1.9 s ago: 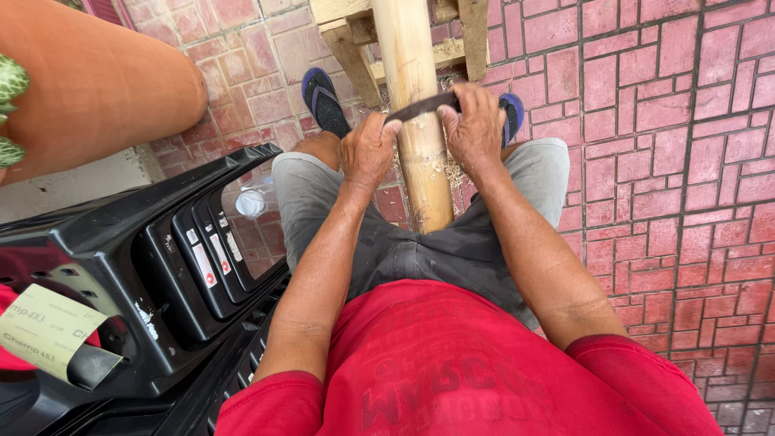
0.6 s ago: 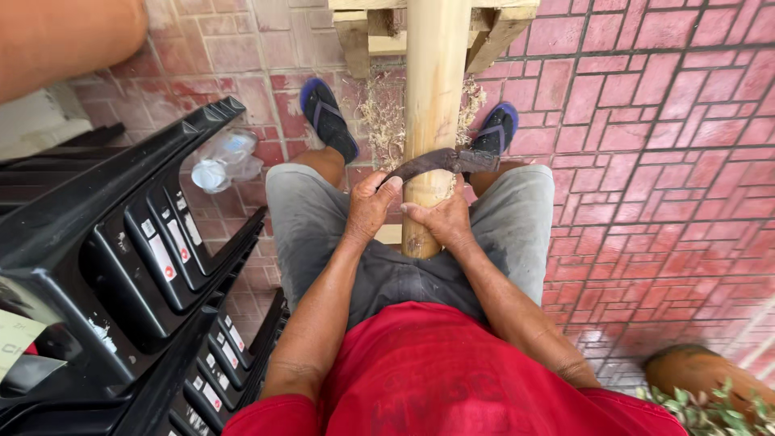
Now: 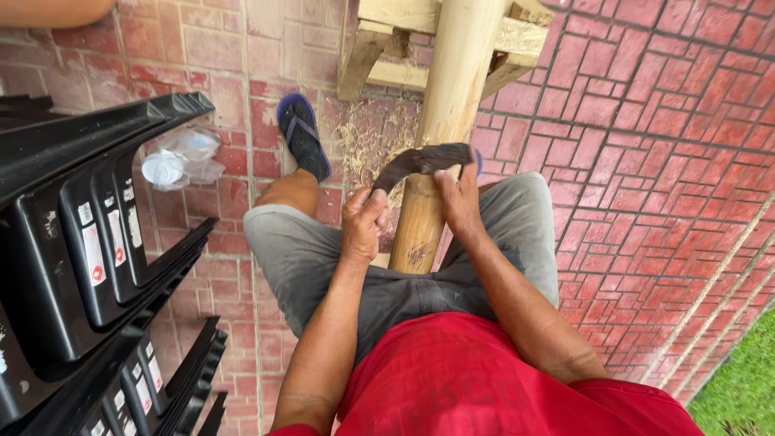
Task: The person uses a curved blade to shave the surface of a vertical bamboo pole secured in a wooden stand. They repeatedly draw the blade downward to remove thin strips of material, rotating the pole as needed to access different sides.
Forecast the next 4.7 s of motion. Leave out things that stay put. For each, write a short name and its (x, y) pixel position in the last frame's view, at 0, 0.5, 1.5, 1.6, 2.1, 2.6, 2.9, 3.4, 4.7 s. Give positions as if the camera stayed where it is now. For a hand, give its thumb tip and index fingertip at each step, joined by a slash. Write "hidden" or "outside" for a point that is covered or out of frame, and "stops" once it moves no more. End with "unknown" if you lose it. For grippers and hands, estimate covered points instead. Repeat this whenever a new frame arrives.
dark curved blade: (418, 160) (362, 115) (444, 102) (443, 85) (435, 89) (419, 106) (446, 86) (458, 41) (459, 84)
thick bamboo pole: (457, 85) (458, 54) (451, 18) (447, 19) (439, 53) (452, 129) stops
left hand: (379, 189)/(381, 199) (354, 164)/(359, 182) (406, 120)/(400, 133) (407, 107)/(403, 122) (404, 118)/(400, 127) (399, 126)/(392, 134) (412, 91)/(400, 94) (434, 48)/(412, 47) (434, 92)/(410, 101)
right hand: (438, 169)/(455, 145) (439, 40)/(501, 4) outside outside outside (412, 84)/(430, 52) (469, 95)/(479, 72) (485, 70)/(501, 31) (476, 97)/(481, 81)

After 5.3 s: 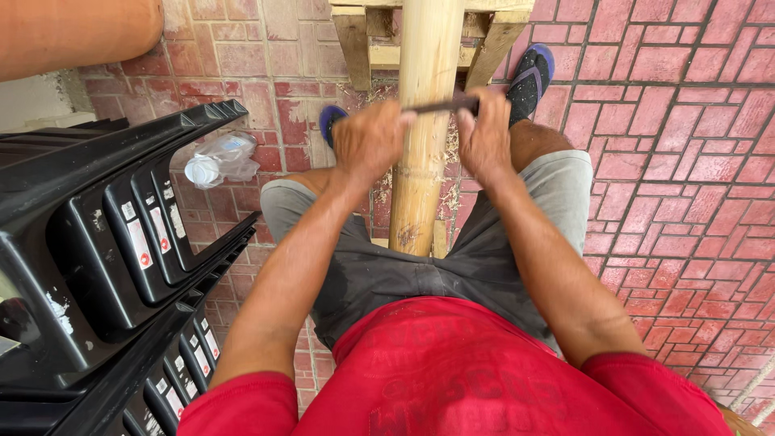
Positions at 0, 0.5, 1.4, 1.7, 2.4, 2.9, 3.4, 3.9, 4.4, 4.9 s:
dark curved blade: (438, 105) (445, 47) (442, 28) (438, 51) (440, 23) (434, 33) (430, 42) (429, 43) (428, 41) (422, 158)
left hand: (412, 112)/(394, 128) (417, 59)/(394, 67) (409, 44)/(389, 48) (407, 65)/(387, 70) (411, 32)/(394, 39) (399, 49)/(386, 58) (395, 58)/(386, 67) (396, 57)/(384, 63) (396, 61)/(381, 66) (394, 162)/(380, 164)
right hand: (463, 112)/(472, 94) (472, 59)/(483, 30) (471, 25)/(480, 10) (467, 47)/(474, 32) (476, 24)/(484, 8) (468, 42)/(473, 30) (464, 50)/(473, 32) (463, 48)/(472, 34) (461, 47)/(472, 28) (447, 154)/(456, 140)

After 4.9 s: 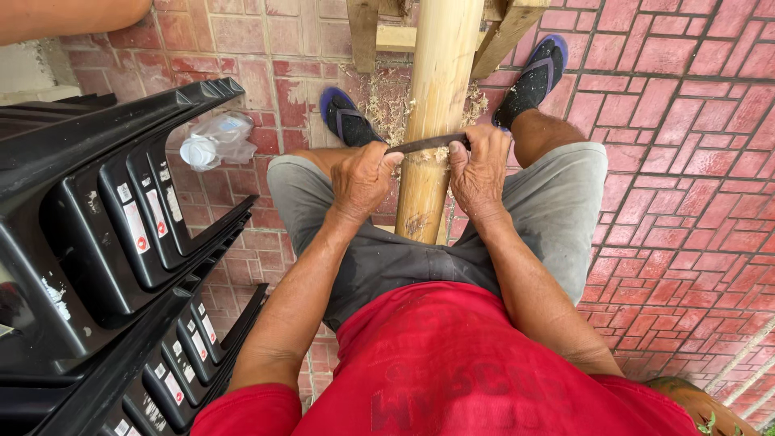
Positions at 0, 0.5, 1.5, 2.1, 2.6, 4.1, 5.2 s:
dark curved blade: (429, 142) (451, 26) (454, 26) (446, 106) (440, 123) outside (452, 2)
left hand: (400, 145)/(384, 147) (418, 36)/(398, 45) (417, 46)/(400, 58) (408, 126)/(397, 129) (406, 141)/(394, 141) (415, 7)/(400, 12) (411, 23)/(395, 33)
right hand: (455, 137)/(464, 123) (482, 33)/(494, 16) (482, 31)/(491, 18) (459, 130)/(483, 85) (452, 141)/(476, 108) (499, 5)/outside (499, 14)/outside

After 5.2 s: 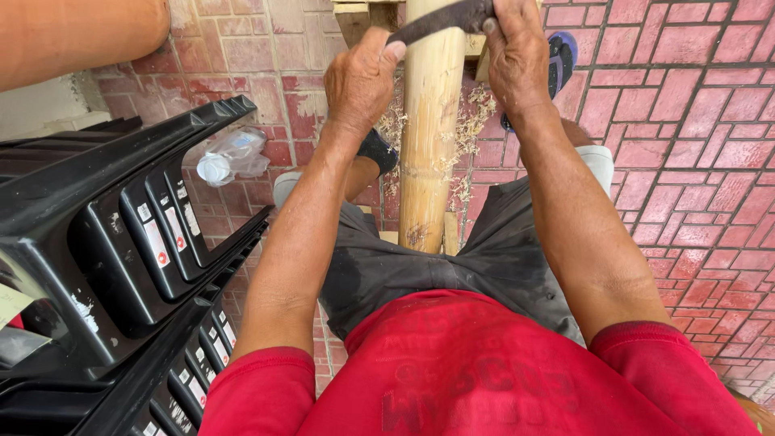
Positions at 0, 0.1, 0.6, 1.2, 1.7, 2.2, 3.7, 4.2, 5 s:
dark curved blade: (440, 18) (441, 59) (437, 115) (438, 38) (439, 31) (441, 37) (435, 118) (439, 97) (441, 132)
left hand: (399, 43)/(385, 52) (402, 81)/(388, 93) (405, 129)/(394, 134) (410, 51)/(398, 41) (408, 44)/(391, 40) (410, 52)/(393, 58) (397, 131)/(393, 137) (402, 115)/(393, 122) (405, 156)/(395, 158)
right hand: (489, 25)/outside (486, 65)/(484, 31) (465, 117)/(475, 87) (476, 51)/(483, 17) (474, 66)/(478, 32) (485, 58)/(489, 11) (457, 108)/(467, 82) (462, 95)/(480, 77) (459, 138)/(473, 119)

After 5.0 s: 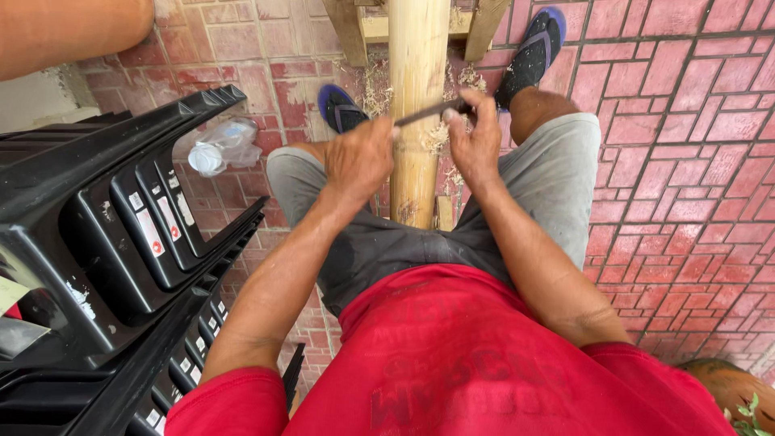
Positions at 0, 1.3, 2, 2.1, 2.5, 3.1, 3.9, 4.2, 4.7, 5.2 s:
dark curved blade: (432, 110) (432, 157) (433, 144) (430, 125) (426, 139) (431, 29) (408, 10) (419, 41) (438, 91) (434, 111)
left hand: (395, 134)/(386, 136) (400, 158)/(391, 160) (393, 158)/(387, 153) (389, 161)/(387, 156) (389, 151)/(384, 147) (398, 53)/(388, 49) (391, 23)/(385, 27) (391, 34)/(387, 28) (404, 103)/(394, 107) outside
right hand: (451, 118)/(465, 98) (452, 153)/(467, 141) (453, 147)/(469, 132) (453, 146)/(471, 132) (450, 144)/(463, 129) (469, 32)/(482, 17) outside outside/(489, 1) (471, 81)/(483, 65) outside

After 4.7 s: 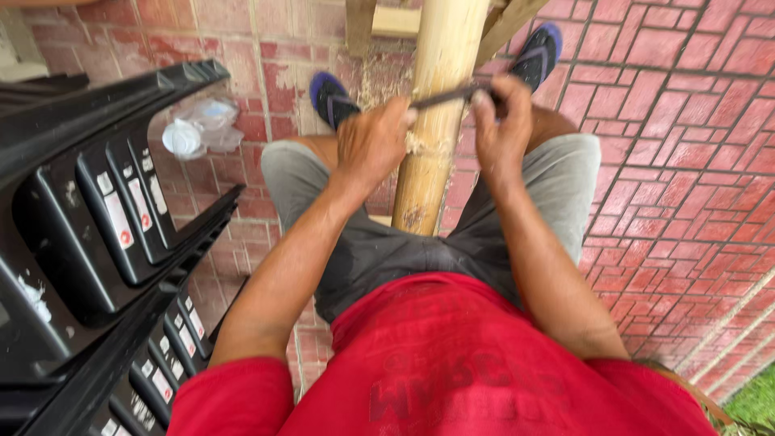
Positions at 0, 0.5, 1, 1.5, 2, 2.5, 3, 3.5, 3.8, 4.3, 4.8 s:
dark curved blade: (449, 96) (443, 115) (437, 132) (440, 108) (445, 75) (443, 71) (441, 89) (431, 145) (437, 128) (434, 145) (441, 110)
left hand: (416, 105)/(404, 108) outside (401, 138)/(392, 139) (403, 111)/(395, 114) (404, 93)/(396, 93) (404, 95)/(393, 97) (398, 116)/(388, 119) (397, 141)/(390, 138) (398, 148)/(391, 140) (401, 149)/(395, 145) (397, 150)/(386, 155)
right hand: (481, 88)/(494, 74) outside (466, 128)/(479, 117) (468, 104)/(480, 93) (476, 76)/(487, 62) (473, 78)/(487, 63) (470, 95)/(485, 83) (461, 129)/(476, 118) (463, 135)/(474, 124) stops

